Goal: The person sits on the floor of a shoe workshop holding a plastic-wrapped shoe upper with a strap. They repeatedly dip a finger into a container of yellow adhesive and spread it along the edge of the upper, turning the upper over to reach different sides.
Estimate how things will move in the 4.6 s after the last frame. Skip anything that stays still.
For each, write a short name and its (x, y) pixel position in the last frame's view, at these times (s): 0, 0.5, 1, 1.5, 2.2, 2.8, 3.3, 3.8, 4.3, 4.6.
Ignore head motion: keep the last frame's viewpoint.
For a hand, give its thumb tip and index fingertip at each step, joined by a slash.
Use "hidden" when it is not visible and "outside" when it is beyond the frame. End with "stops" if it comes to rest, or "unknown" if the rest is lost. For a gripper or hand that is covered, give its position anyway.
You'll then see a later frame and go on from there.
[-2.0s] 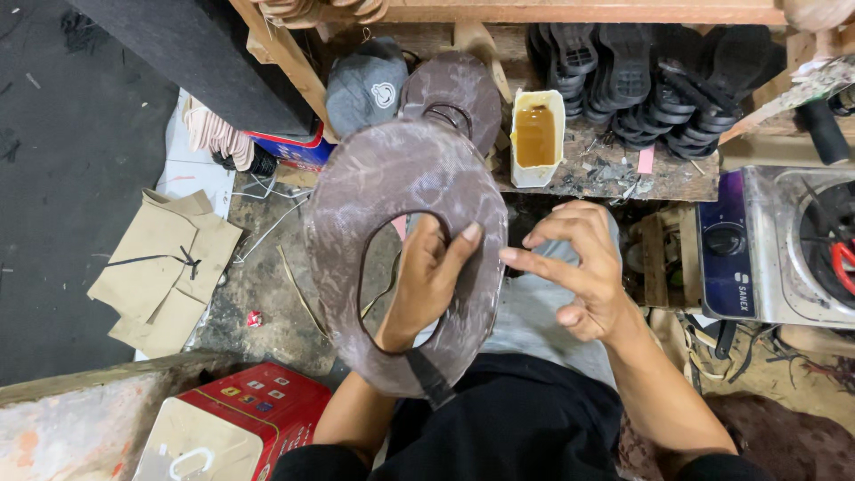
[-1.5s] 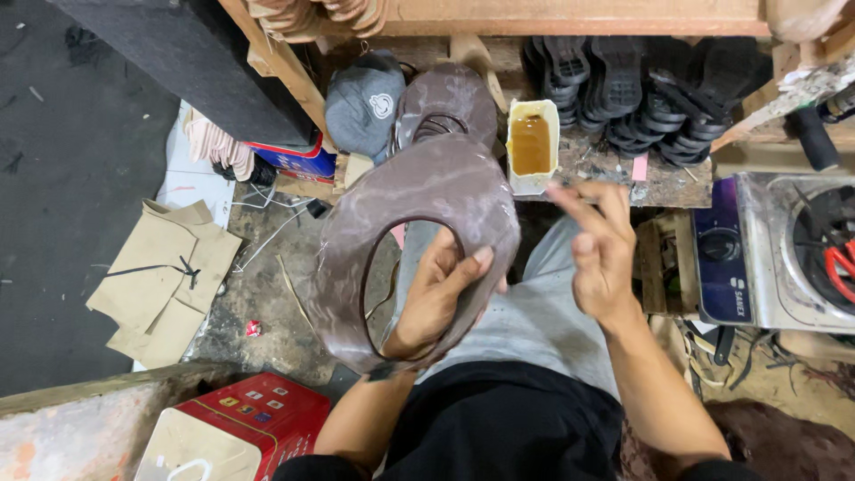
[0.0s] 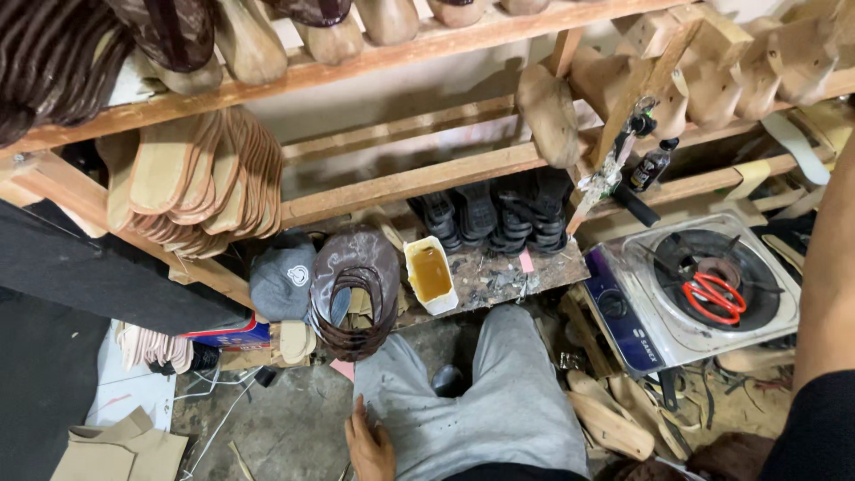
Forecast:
brown shoe upper with black strap: (357, 278) (357, 278) (357, 278) (357, 278) (357, 278) (355, 280) (361, 307) (491, 332) (365, 445) (439, 439)
left hand: (376, 411)/(354, 373) (375, 405)/(357, 365) (380, 400)/(365, 363) (389, 396)/(381, 370) (405, 288)/(386, 271) (392, 291)/(378, 291) (330, 305)/(336, 300) (426, 370)/(426, 340) (449, 363)/(444, 345) (429, 360)/(425, 342)

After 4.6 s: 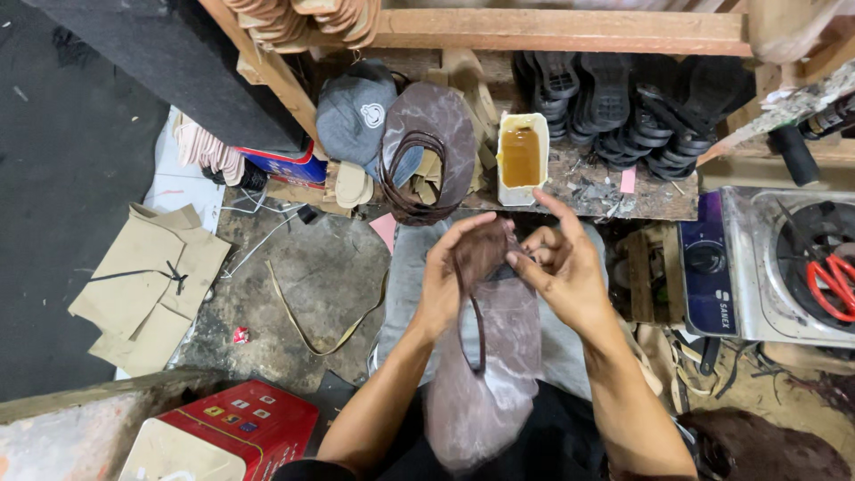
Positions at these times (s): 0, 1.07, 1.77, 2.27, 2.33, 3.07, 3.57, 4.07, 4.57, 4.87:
brown shoe upper with black strap: (488, 327) (439, 227) (462, 257) (448, 247) (453, 248) (461, 297) (453, 297) (461, 326) (465, 322) (448, 325)
left hand: (490, 249)/(491, 229) (459, 244)/(473, 234) (454, 236)/(459, 255) (448, 234)/(449, 260) (448, 237)/(450, 257) (459, 254)/(459, 224) (450, 248)/(454, 233) (457, 246)/(463, 235) (446, 245)/(455, 223) (429, 239)/(438, 214)
right hand: (515, 255)/(538, 190) (579, 251)/(510, 220) (548, 301)/(498, 239) (527, 309)/(494, 244) (525, 310)/(493, 242) (490, 264)/(507, 186) (474, 182)/(517, 167) (566, 272)/(501, 235) (545, 289)/(495, 247) (532, 295)/(491, 246)

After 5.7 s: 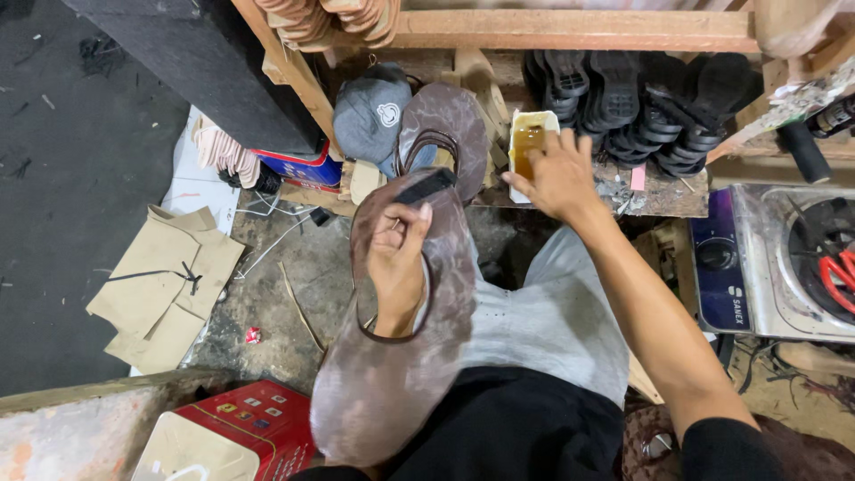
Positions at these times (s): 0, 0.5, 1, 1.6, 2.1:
brown shoe upper with black strap: (407, 327) (464, 298) (469, 287) (465, 265) (458, 287)
left hand: (424, 212)/(417, 193) (466, 245)/(444, 200) (471, 251)/(457, 214) (472, 234)/(463, 202) (497, 259)/(478, 203)
right hand: (490, 173)/(521, 148) (561, 193)/(541, 192) (629, 256)/(526, 238) (523, 266)/(535, 199) (542, 251)/(517, 218)

